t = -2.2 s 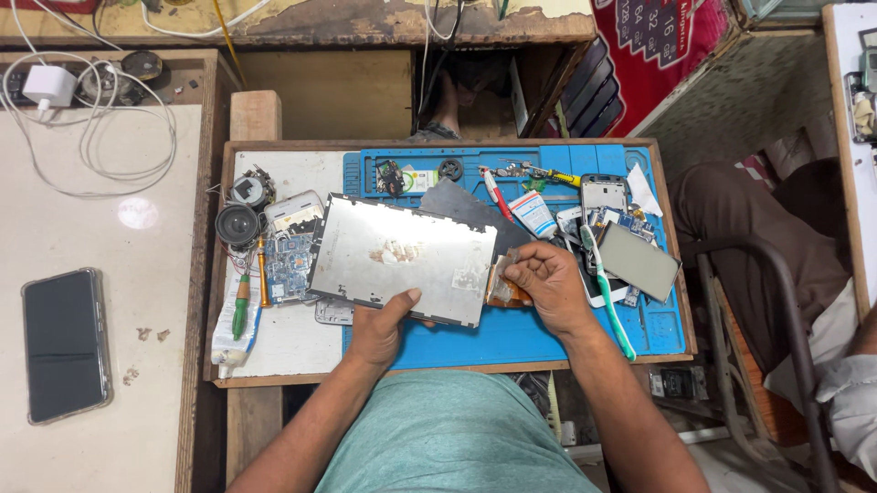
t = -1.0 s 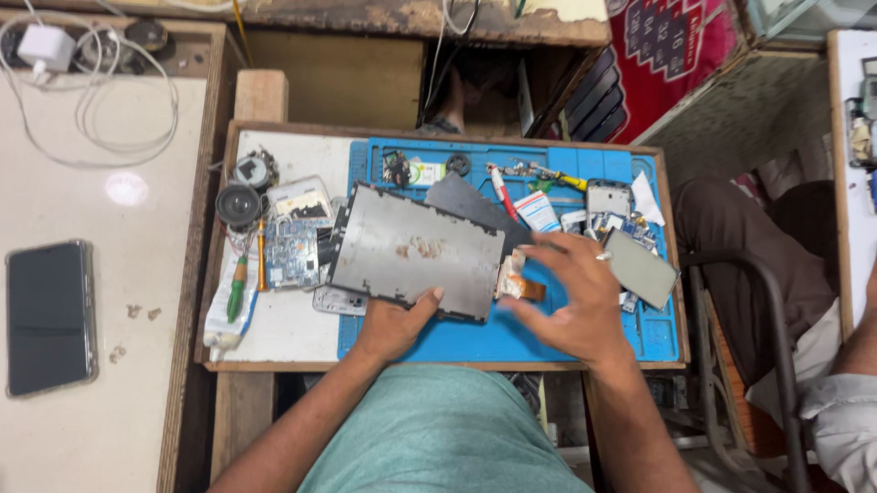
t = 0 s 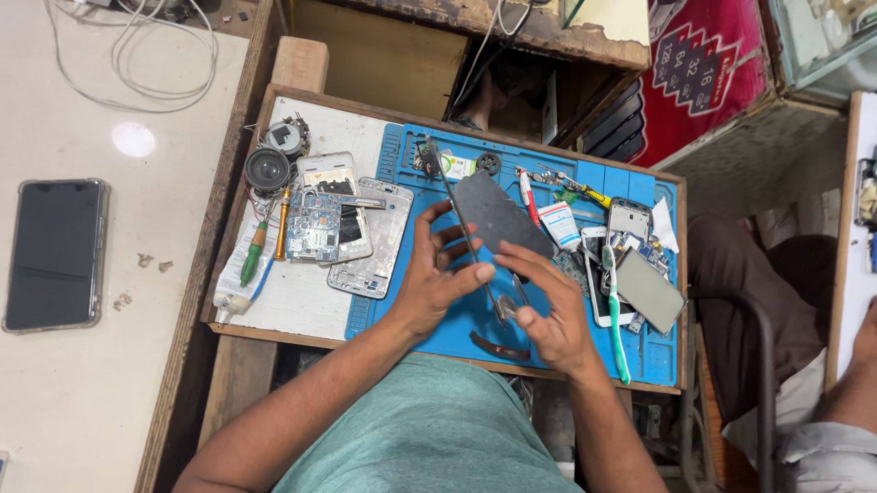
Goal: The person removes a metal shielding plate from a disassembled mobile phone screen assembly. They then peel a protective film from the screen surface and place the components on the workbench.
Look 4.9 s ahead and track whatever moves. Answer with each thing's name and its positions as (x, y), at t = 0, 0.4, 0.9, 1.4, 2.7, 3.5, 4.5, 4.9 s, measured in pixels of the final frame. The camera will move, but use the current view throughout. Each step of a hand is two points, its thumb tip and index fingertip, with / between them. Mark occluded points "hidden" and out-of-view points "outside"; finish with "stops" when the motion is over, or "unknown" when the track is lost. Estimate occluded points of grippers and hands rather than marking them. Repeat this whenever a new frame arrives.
display assembly with metal backplate and orange flex cable: (466, 236) (463, 213) (462, 213) (457, 214) (456, 216) (462, 223) stops
left hand: (487, 273)/(447, 204) (491, 250)/(434, 198) (495, 251)/(424, 201) (496, 249)/(440, 199) (496, 256)/(437, 197) (489, 254)/(436, 193) (490, 258)/(447, 190) (488, 261)/(444, 191)
right hand: (511, 309)/(502, 259) (516, 305)/(507, 282) (519, 305)/(512, 281) stops

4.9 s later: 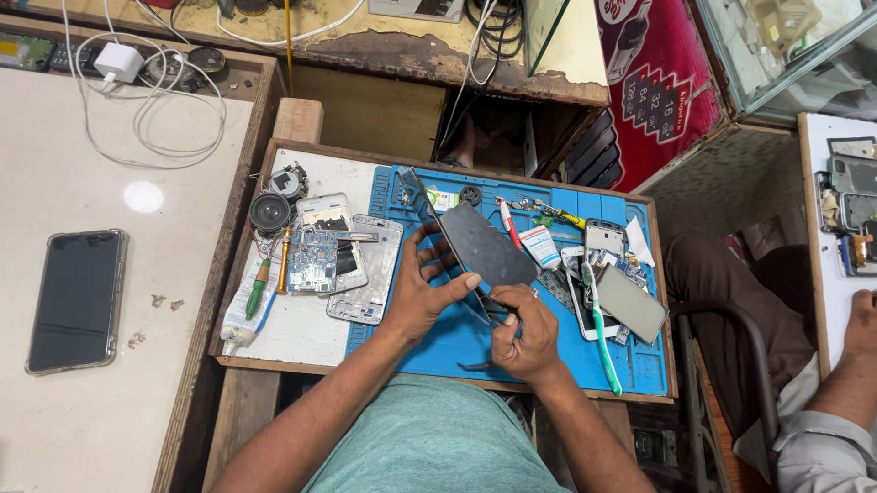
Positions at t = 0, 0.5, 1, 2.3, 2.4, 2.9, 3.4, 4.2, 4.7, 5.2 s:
display assembly with metal backplate and orange flex cable: (449, 248) (446, 249) (467, 256) (450, 233) (447, 232) (444, 233) (445, 237) (413, 233) (427, 250) (423, 253)
left hand: (473, 282)/(432, 226) (474, 286)/(436, 229) (494, 308)/(440, 223) (464, 283)/(447, 221) (462, 283)/(445, 222) (453, 276)/(435, 218) (447, 273)/(436, 219) (423, 260)/(431, 223) (430, 259)/(427, 228) (433, 276)/(423, 231)
right hand: (507, 314)/(500, 296) (515, 307)/(507, 290) (515, 283)/(509, 251) (452, 235)/(444, 161) (449, 234)/(443, 161) (441, 231)/(433, 159) (441, 226)/(431, 159) (423, 270)/(426, 192) (487, 283)/(487, 270) (501, 273)/(500, 268)

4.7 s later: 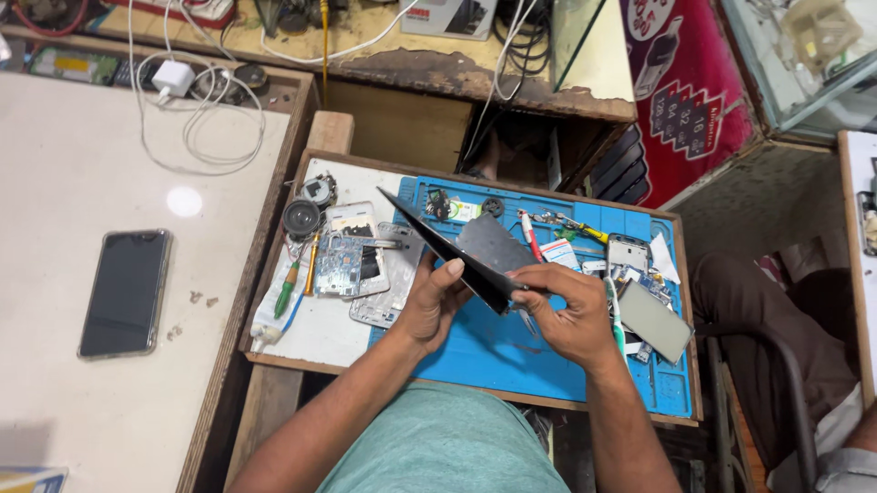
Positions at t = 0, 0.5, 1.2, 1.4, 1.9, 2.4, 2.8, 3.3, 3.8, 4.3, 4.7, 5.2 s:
display assembly with metal backplate and orange flex cable: (456, 257) (452, 260) (449, 269) (450, 270) (451, 272) (443, 272) (444, 273) (451, 268) (452, 269) (455, 272) (478, 268) (492, 273)
left hand: (459, 267)/(457, 237) (461, 283)/(453, 240) (463, 304)/(460, 241) (463, 307)/(453, 235) (461, 308)/(455, 239) (451, 310)/(444, 240) (456, 309)/(453, 244) (461, 306)/(465, 246) (464, 308)/(461, 242) (463, 311)/(472, 253) (465, 323)/(478, 275) (462, 325)/(489, 290)
right hand: (515, 292)/(515, 279) (529, 282)/(528, 278) (541, 285)/(538, 281) (540, 287)/(539, 282) (541, 288)/(538, 283) (530, 290)/(529, 283) (534, 287)/(532, 280) (540, 284)/(538, 278) (543, 281)/(541, 275) (549, 279)/(549, 273) (590, 263)/(590, 258) (594, 275)/(604, 264)

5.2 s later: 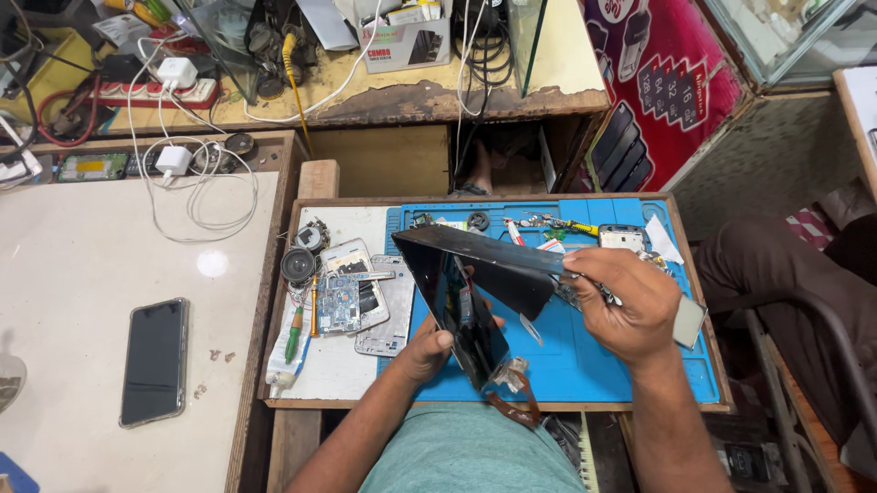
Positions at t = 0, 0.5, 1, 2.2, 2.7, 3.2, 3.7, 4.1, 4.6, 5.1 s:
display assembly with metal backplate and orange flex cable: (471, 285) (495, 284) (534, 282) (535, 278) (538, 283) (535, 279) (535, 279) (522, 277) (520, 279) (509, 266)
left hand: (452, 339)/(483, 299) (428, 297)/(497, 309) (364, 294)/(461, 296) (397, 300)/(402, 276) (492, 339)/(466, 243) (642, 342)/(643, 197) (643, 344)/(640, 205) (630, 319)/(606, 186) (624, 312)/(589, 183) (595, 289)/(545, 161)
right hand: (563, 272)/(571, 261) (615, 264)/(637, 262) (650, 243)/(656, 252) (688, 231)/(683, 235) (683, 232)/(674, 234) (677, 231)/(669, 214) (672, 233)/(663, 206) (667, 298)/(660, 263) (664, 297)/(656, 279) (597, 339)/(602, 280)

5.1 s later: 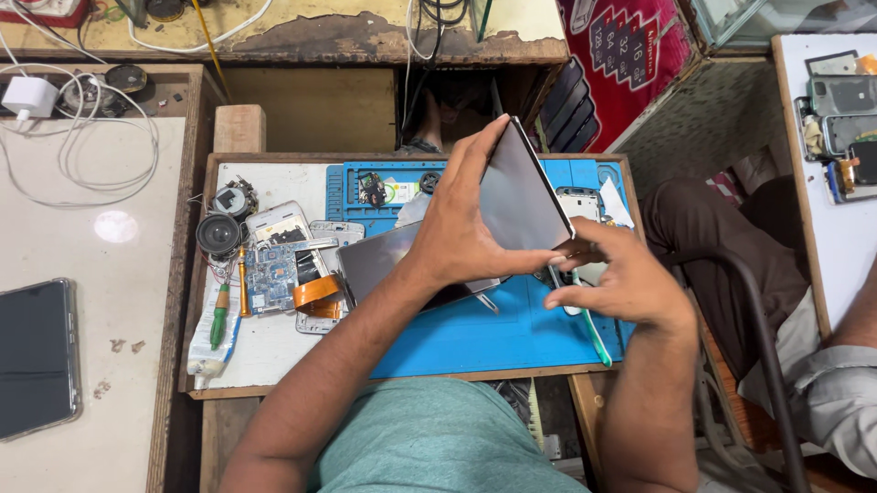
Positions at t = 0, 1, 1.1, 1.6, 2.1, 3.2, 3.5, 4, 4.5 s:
display assembly with metal backplate and orange flex cable: (463, 236) (502, 256) (503, 252) (512, 248) (513, 248) (516, 245) (510, 247) (474, 244) (430, 260)
left hand: (553, 259)/(506, 116) (444, 349)/(430, 196) (441, 344)/(427, 202) (439, 326)/(429, 207) (440, 328)/(421, 207) (435, 329)/(421, 216) (435, 330)/(419, 214) (407, 316)/(385, 201) (377, 339)/(368, 218)
right hand: (547, 307)/(553, 247) (547, 311)/(589, 158) (555, 306)/(596, 153) (597, 294)/(614, 151) (593, 295)/(612, 155) unknown

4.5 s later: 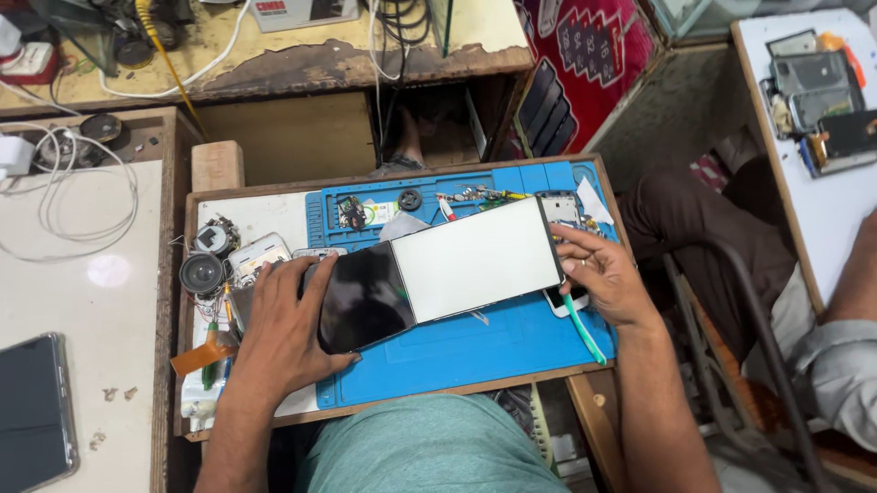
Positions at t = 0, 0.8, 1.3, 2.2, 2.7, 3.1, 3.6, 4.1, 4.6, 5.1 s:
display assembly with metal backplate and orange flex cable: (403, 282) (405, 280) (392, 278) (338, 289) (383, 318) (372, 323) stops
small thin metal blade: (480, 318) (480, 318) (480, 318) (470, 312) (607, 321) (563, 271) (534, 259) (523, 260) stops
left hand: (356, 366)/(334, 248) (435, 340)/(407, 226) (477, 302)/(448, 193) (404, 339)/(351, 209) (481, 350)/(466, 232) (467, 361)/(470, 253) (467, 359)/(466, 254) (468, 361)/(473, 255) (467, 356)/(480, 258) (467, 358)/(482, 259)
right hand: (565, 265)/(553, 228) (556, 276)/(543, 233) (544, 269)/(535, 237) (479, 318)/(473, 305) (601, 319)/(605, 307) (565, 267)/(565, 258) (537, 255)/(537, 248) (528, 249)/(523, 245) (526, 253)/(520, 249) (529, 257)/(525, 252)

